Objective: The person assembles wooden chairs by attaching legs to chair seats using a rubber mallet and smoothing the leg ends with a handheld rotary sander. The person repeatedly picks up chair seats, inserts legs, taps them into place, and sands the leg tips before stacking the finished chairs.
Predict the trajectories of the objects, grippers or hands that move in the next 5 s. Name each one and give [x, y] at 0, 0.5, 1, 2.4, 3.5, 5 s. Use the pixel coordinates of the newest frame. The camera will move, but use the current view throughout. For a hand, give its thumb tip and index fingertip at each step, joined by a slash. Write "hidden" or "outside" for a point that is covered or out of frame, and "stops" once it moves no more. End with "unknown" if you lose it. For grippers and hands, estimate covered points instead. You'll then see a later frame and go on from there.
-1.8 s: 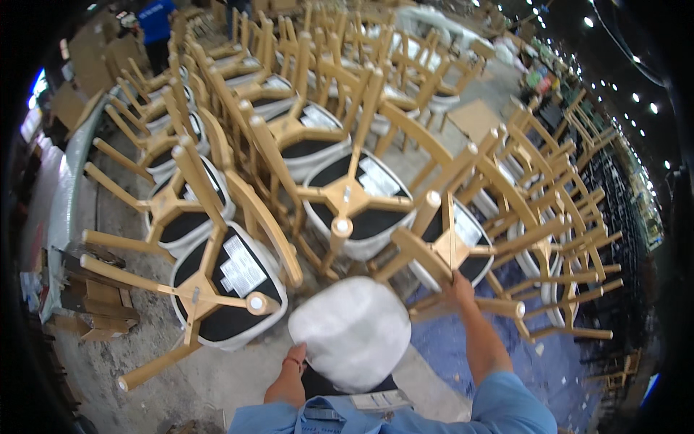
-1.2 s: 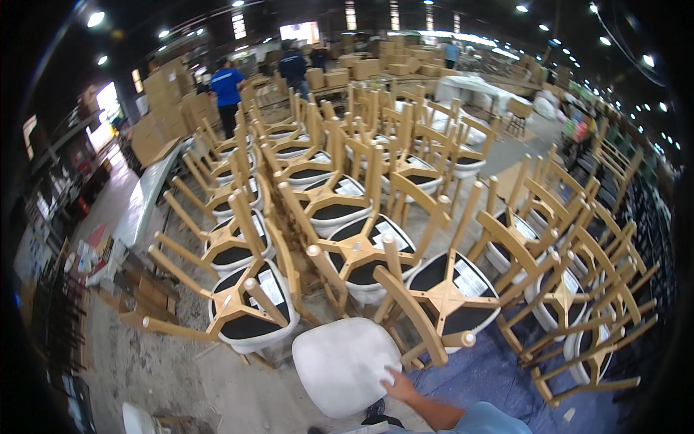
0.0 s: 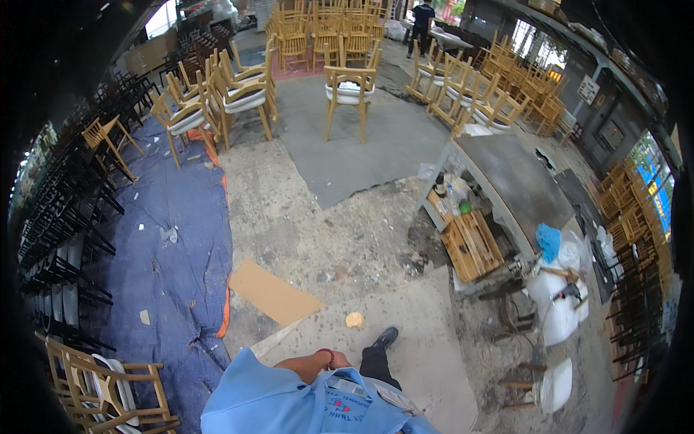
wooden chair with white seat: [349, 87] [349, 87] [349, 87] [349, 73] [290, 101] [308, 73]
left hand: [360, 361]/[348, 365] [346, 222]/[344, 231] [316, 210]/[309, 218] [357, 75]/[357, 79] [253, 100]/[254, 103] [314, 47]/[315, 44]
right hand: [430, 402]/[429, 404] [457, 247]/[457, 247] [419, 201]/[420, 206] [401, 141]/[400, 144] [336, 91]/[340, 93] [328, 181]/[329, 185]

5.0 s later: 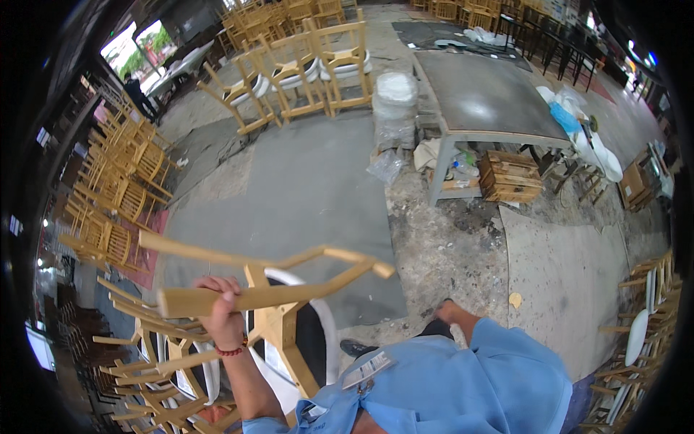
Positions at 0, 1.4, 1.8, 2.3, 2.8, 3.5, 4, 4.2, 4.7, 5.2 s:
wooden chair with white seat: [287, 331] [554, 125] [527, 65] [527, 46] [516, 40] [513, 45] [510, 39] stops
left hand: [228, 305]/[214, 294] [492, 42]/[496, 48] [492, 95]/[493, 96] [461, 60]/[456, 59] [449, 51]/[443, 54] [461, 42]/[452, 43] [469, 46]/[455, 44] stops
right hand: [427, 320]/[429, 318] [572, 176]/[563, 170] [577, 133]/[570, 133] [544, 84]/[539, 83] [533, 67]/[526, 67] [525, 70]/[525, 68] stops

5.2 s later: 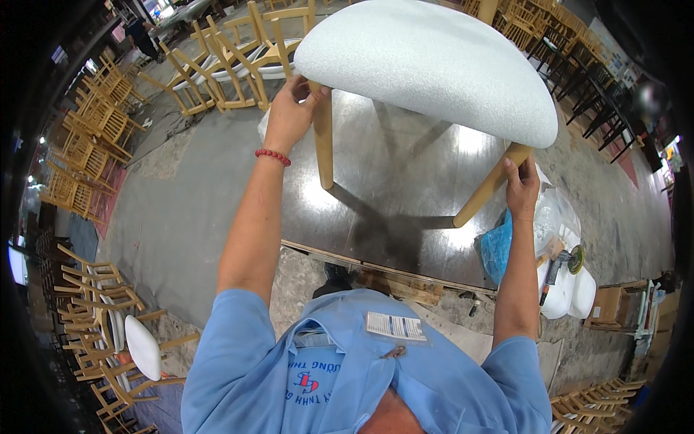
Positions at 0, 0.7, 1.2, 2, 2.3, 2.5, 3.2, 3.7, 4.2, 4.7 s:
wooden chair with white seat: [428, 67] [365, 50] [308, 52] [406, 81] [411, 62] [411, 54] [409, 48] [404, 42] [419, 98] [411, 82]
left hand: [324, 88]/[313, 80] [295, 74]/[297, 66] [308, 74]/[296, 66] [338, 86]/[333, 90] [351, 72]/[347, 77] [353, 72]/[348, 76] [352, 71]/[344, 73] [341, 75]/[334, 78] [301, 110]/[300, 104] [313, 108]/[312, 106]
right hand: [505, 158]/[513, 145] [430, 311]/[433, 307] [464, 304]/[462, 302] [468, 154]/[472, 155] [471, 136]/[475, 137] [471, 134]/[475, 135] [468, 130]/[472, 130] [466, 131]/[469, 131] [461, 210]/[472, 204] [449, 319]/[462, 310]

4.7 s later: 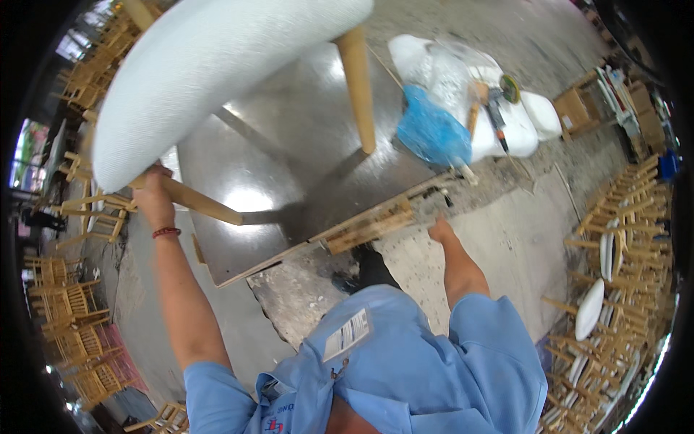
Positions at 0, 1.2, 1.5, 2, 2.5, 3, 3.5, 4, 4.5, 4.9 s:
wooden chair with white seat: [211, 71] [218, 54] [220, 56] [234, 68] [292, 102] [418, 184] [516, 211] [546, 118] [551, 93] [546, 100]
left hand: [156, 168]/[157, 166] [136, 150]/[133, 145] [139, 151]/[134, 147] [151, 166]/[136, 164] [252, 271]/[240, 245] [89, 103]/[115, 69] unknown
right hand: [429, 224]/[435, 207] [321, 37]/[323, 22] [321, 35]/[323, 20] [334, 59]/[341, 44] unknown

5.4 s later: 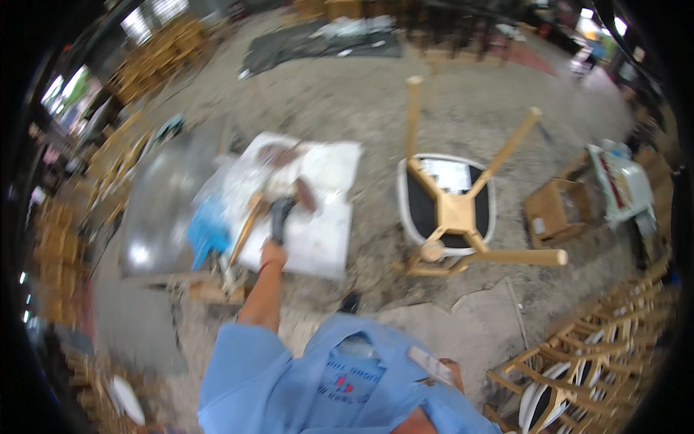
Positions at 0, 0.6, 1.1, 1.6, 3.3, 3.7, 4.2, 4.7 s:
handheld rotary sander: [282, 214] [294, 185] [511, 196] [499, 290] [602, 312] [591, 266] [595, 266] [590, 130]
left hand: [280, 245]/[277, 238] [302, 215]/[298, 200] [447, 293]/[463, 238] [443, 268]/[444, 245] [436, 291]/[437, 270] [543, 271]/[549, 253] [537, 279]/[544, 264] [529, 142]/[518, 129]
right hand: [440, 359]/[437, 359] [371, 262]/[378, 240] [477, 199]/[517, 173] [505, 306]/[524, 281] [598, 326]/[606, 318] [585, 282]/[586, 261] [589, 292]/[594, 269] [592, 136]/[596, 135]

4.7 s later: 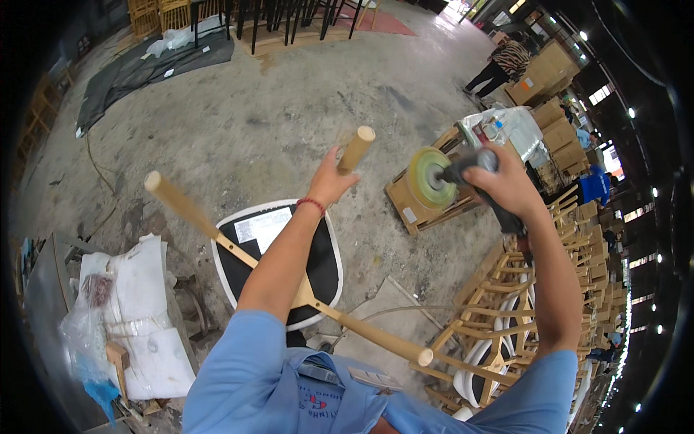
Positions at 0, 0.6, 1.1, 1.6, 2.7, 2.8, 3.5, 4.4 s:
handheld rotary sander: [466, 171] [422, 131] [431, 115] [427, 106] [177, 153] [171, 157] [192, 116] [459, 385]
left hand: [359, 175]/[343, 155] [372, 164]/[366, 151] [370, 163]/[362, 146] [344, 168]/[333, 159] [200, 181]/[187, 171] [197, 182]/[183, 171] [199, 181]/[186, 173] [214, 378]/[212, 371]
right hand: [470, 175]/[475, 161] [421, 119]/[426, 123] [423, 109]/[433, 103] [422, 94]/[433, 90] [172, 150]/[184, 134] [166, 160]/[176, 142] [176, 117]/[191, 102] [475, 372]/[464, 371]

